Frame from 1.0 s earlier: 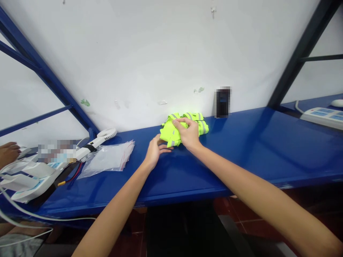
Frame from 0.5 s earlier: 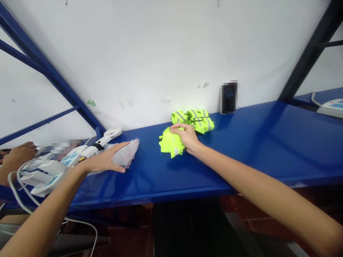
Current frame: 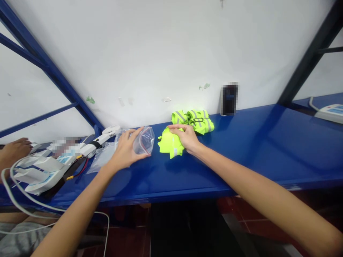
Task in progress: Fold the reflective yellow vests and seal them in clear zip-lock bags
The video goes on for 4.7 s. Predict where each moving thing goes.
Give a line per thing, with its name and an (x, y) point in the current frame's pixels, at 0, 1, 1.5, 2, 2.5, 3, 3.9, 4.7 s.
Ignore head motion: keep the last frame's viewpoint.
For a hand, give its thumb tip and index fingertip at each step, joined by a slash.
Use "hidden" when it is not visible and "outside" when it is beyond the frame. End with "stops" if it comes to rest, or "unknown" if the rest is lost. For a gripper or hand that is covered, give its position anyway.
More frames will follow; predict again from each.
yellow reflective vest: (171, 142) (170, 143) (168, 146) (169, 144) (166, 140) (166, 138) (168, 136) (159, 141)
clear zip-lock bag: (138, 141) (147, 146) (145, 148) (146, 144) (144, 141) (146, 139) (146, 137) (138, 145)
left hand: (150, 154)/(144, 128) (169, 150)/(161, 131) (168, 153)/(162, 132) (174, 153)/(168, 129) (168, 150)/(163, 130) (170, 151)/(161, 126) (166, 147)/(162, 125) (154, 141)/(153, 133)
right hand: (171, 130)/(167, 128) (171, 132)/(167, 132) (166, 135)/(166, 136) (169, 132)/(169, 133) (167, 141)/(163, 124) (167, 139)/(165, 123) (170, 142)/(164, 129) (165, 149)/(158, 142)

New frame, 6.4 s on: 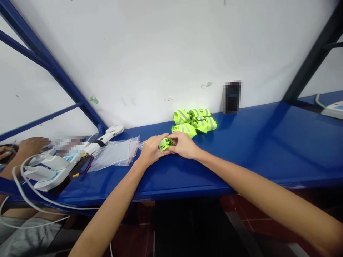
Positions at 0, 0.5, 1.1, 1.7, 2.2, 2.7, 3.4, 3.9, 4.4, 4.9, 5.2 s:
yellow reflective vest: (165, 144) (160, 148) (149, 140) (167, 159) (170, 165) (170, 164) (169, 166) stops
clear zip-lock bag: (152, 146) (151, 145) (152, 142) (167, 157) (170, 164) (170, 163) (171, 163) stops
left hand: (172, 152)/(169, 136) (170, 149)/(169, 138) (171, 149)/(171, 131) (168, 139)/(167, 136) (173, 144)/(174, 147) (174, 135)/(173, 141) (179, 137)/(178, 142) (181, 139)/(180, 142) (183, 142)/(180, 144) (179, 141)/(179, 142) (178, 141)/(177, 143)
right hand: (169, 148)/(167, 146) (165, 147)/(162, 149) (167, 156)/(163, 154) (171, 135)/(172, 135) (179, 144)/(178, 144) (179, 143)/(182, 147) (181, 141)/(181, 144) (182, 141)/(183, 146) (181, 142)/(183, 147) (180, 142)/(185, 147) (187, 146)/(189, 152)

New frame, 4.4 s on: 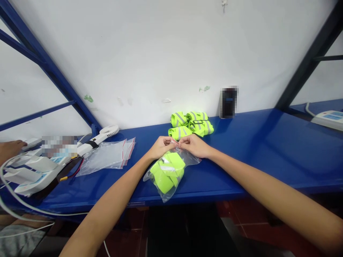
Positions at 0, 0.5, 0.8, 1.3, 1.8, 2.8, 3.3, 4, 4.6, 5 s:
yellow reflective vest: (168, 171) (167, 172) (167, 171) (170, 172) (138, 154) (131, 128) stops
clear zip-lock bag: (169, 169) (169, 170) (169, 169) (171, 169) (140, 148) (133, 128) stops
yellow reflective vest: (180, 133) (180, 133) (180, 133) (180, 133) (177, 135) (171, 140) (175, 141) (173, 156) (164, 177) (163, 175)
right hand: (178, 146)/(180, 151) (177, 146)/(182, 151) (184, 150)/(186, 156) (197, 160)/(205, 168) (151, 117)/(152, 127) (175, 141)/(169, 135) (180, 142)/(171, 132) (177, 128)/(176, 135) (174, 140)/(167, 130) (175, 128)/(175, 128)

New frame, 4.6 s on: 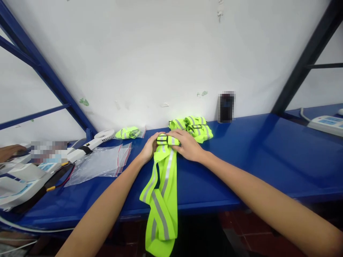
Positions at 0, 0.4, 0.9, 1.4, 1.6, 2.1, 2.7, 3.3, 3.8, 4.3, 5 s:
yellow reflective vest: (162, 186) (162, 183) (167, 182) (172, 182) (174, 183) stops
left hand: (161, 133)/(167, 133) (167, 143)/(163, 127) (157, 132)/(159, 132) (158, 133)/(170, 133) (167, 140)/(169, 137) (166, 139)/(166, 135) (170, 142)/(171, 137) (168, 139)/(168, 139) (170, 141)/(172, 138) (170, 143)/(169, 137) (169, 141)/(169, 138)
right hand: (173, 145)/(166, 134) (174, 133)/(175, 132) (172, 140)/(171, 130) (172, 137)/(172, 136) (173, 132)/(173, 138) (170, 141)/(168, 138) (173, 140)/(168, 138) (172, 138)/(167, 139) (171, 141)/(170, 138) (176, 143)/(169, 129) (173, 137)/(169, 130)

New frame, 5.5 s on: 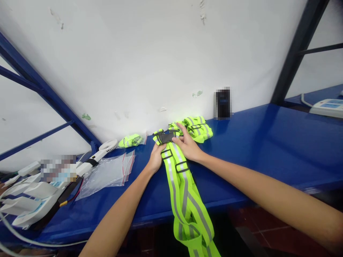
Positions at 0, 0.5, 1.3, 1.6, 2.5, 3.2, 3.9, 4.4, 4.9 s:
left hand: (166, 144)/(166, 138) (166, 141)/(163, 134) (167, 141)/(160, 132) (166, 140)/(158, 129) (165, 141)/(156, 130) (168, 147)/(161, 137) (166, 145)/(171, 140) (170, 145)/(167, 139) (173, 147)/(175, 140)
right hand: (174, 138)/(176, 124) (171, 145)/(176, 124) (171, 143)/(173, 126) (173, 134)/(170, 134) (168, 149)/(167, 130) (173, 140)/(169, 137) (172, 145)/(169, 132) (173, 141)/(174, 126) (174, 140)/(174, 126)

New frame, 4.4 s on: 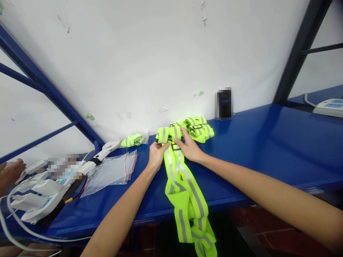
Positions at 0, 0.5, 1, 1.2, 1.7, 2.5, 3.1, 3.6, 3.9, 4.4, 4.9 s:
yellow reflective vest: (181, 180) (183, 181) (184, 179) (181, 179) (180, 177) (181, 174) (177, 172) (175, 170) (175, 171) (174, 173) (174, 176)
left hand: (171, 144)/(169, 139) (174, 147)/(176, 140) (153, 135)/(174, 137) (155, 135)/(173, 137) (164, 140)/(161, 133) (167, 140)/(164, 134) (168, 140)/(165, 134) (175, 148)/(177, 144) (175, 149)/(176, 145) (177, 148)/(178, 145) (173, 150)/(174, 142)
right hand: (174, 140)/(175, 126) (175, 139)/(175, 126) (174, 140)/(173, 130) (175, 144)/(172, 135) (176, 140)/(176, 132) (174, 145)/(179, 124) (173, 140)/(176, 129) (173, 136)/(176, 126) (172, 139)/(176, 130) (175, 142)/(175, 131) (178, 144)/(167, 138)

